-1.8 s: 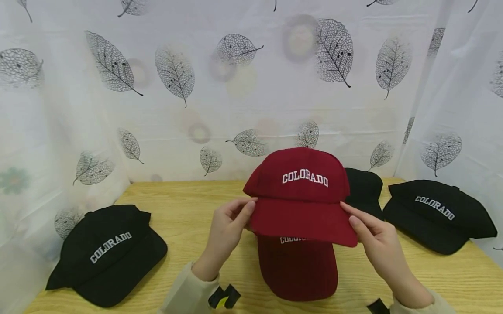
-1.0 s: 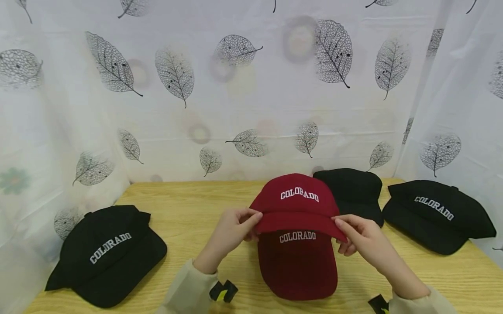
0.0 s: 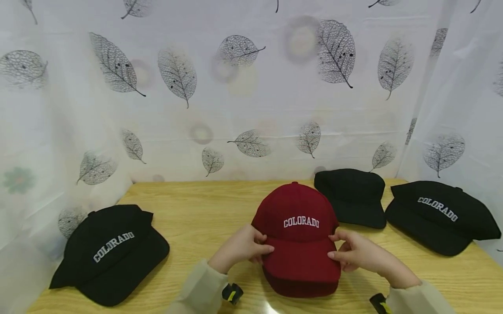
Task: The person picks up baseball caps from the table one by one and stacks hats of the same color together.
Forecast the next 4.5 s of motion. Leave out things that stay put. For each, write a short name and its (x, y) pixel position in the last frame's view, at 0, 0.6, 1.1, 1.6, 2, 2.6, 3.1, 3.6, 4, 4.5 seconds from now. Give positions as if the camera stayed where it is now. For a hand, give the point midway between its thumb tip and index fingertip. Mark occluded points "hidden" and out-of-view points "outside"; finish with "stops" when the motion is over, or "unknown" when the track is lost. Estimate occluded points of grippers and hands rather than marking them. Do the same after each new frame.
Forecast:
red Colorado baseball cap: (298, 232) (297, 237) (297, 238) (298, 238) (287, 236) (287, 236) (286, 236) (286, 237) stops
left hand: (271, 250) (271, 258) (267, 260) (263, 244) (256, 250) (267, 216) (278, 220) (280, 224) stops
right hand: (327, 249) (327, 255) (328, 254) (331, 246) (321, 250) (313, 218) (294, 219) (291, 226) stops

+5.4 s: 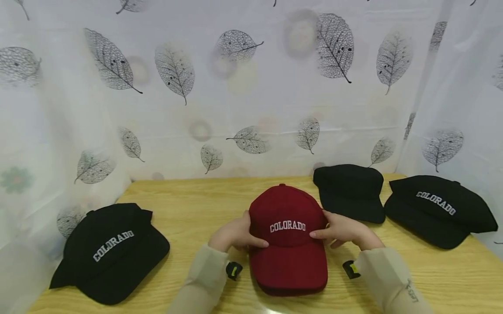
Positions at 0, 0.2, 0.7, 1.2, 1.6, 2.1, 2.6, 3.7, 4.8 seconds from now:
red Colorado baseball cap: (287, 236) (287, 236) (285, 235) (262, 232) (235, 230) (219, 229) (220, 229) (219, 229) (218, 224)
left hand: (258, 227) (260, 227) (254, 239) (234, 246) (209, 245) (194, 244) (194, 244) (196, 237) (225, 265)
right hand: (313, 224) (311, 223) (315, 240) (288, 240) (260, 235) (247, 242) (247, 243) (259, 228) (284, 230)

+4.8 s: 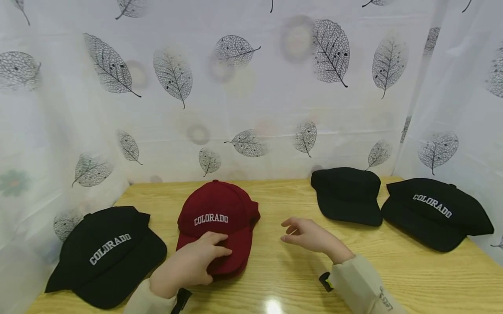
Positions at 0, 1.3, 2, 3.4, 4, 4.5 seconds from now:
left hand: (222, 267) (226, 270) (224, 261) (250, 241) stops

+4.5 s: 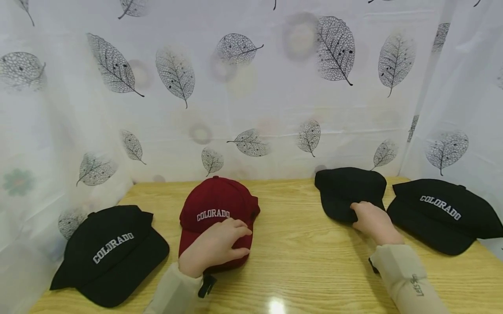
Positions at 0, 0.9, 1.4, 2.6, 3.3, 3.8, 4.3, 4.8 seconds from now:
plain black baseball cap: (351, 195) (351, 193) (352, 193) (343, 189) (286, 192) (272, 196) (266, 209) (291, 252)
left hand: (249, 244) (248, 245) (249, 246) (254, 236) (235, 185) (230, 186) (242, 192) (275, 229)
right hand: (353, 218) (350, 216) (350, 213) (342, 206) (321, 208) (318, 212) (314, 222) (321, 199)

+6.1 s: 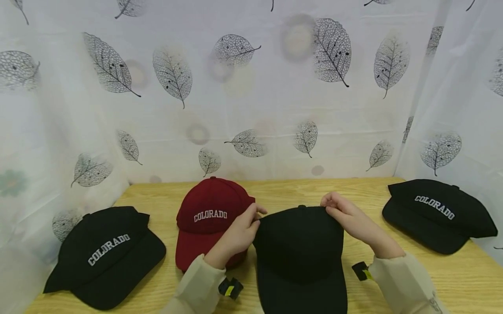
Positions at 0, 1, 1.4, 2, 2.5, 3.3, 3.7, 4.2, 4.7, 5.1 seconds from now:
plain black baseball cap: (300, 257) (299, 261) (300, 261) (304, 243) (304, 232) (302, 224) stops
left hand: (264, 218) (272, 279) (275, 283) (279, 273) (280, 270) (280, 268) (271, 252) (220, 234) (171, 232) (159, 244)
right hand: (322, 208) (305, 238) (301, 292) (306, 274) (308, 265) (312, 255) stops

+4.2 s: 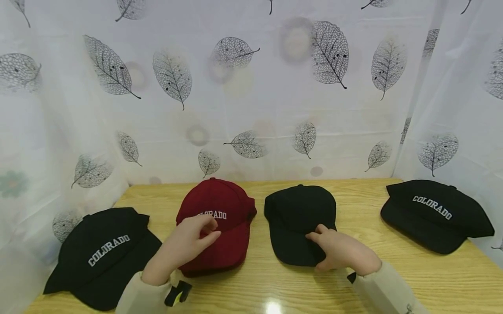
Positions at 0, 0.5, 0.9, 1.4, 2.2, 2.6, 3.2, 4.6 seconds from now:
black Colorado baseball cap: (108, 256) (108, 256) (108, 256) (103, 256) (103, 245) (125, 212) (184, 169) (293, 194)
left hand: (219, 234) (171, 232) (158, 245) (155, 257) (145, 227) (147, 208) (189, 206) (272, 234)
right hand: (310, 255) (310, 255) (310, 256) (310, 256) (309, 255) (309, 254) (306, 222) (325, 209)

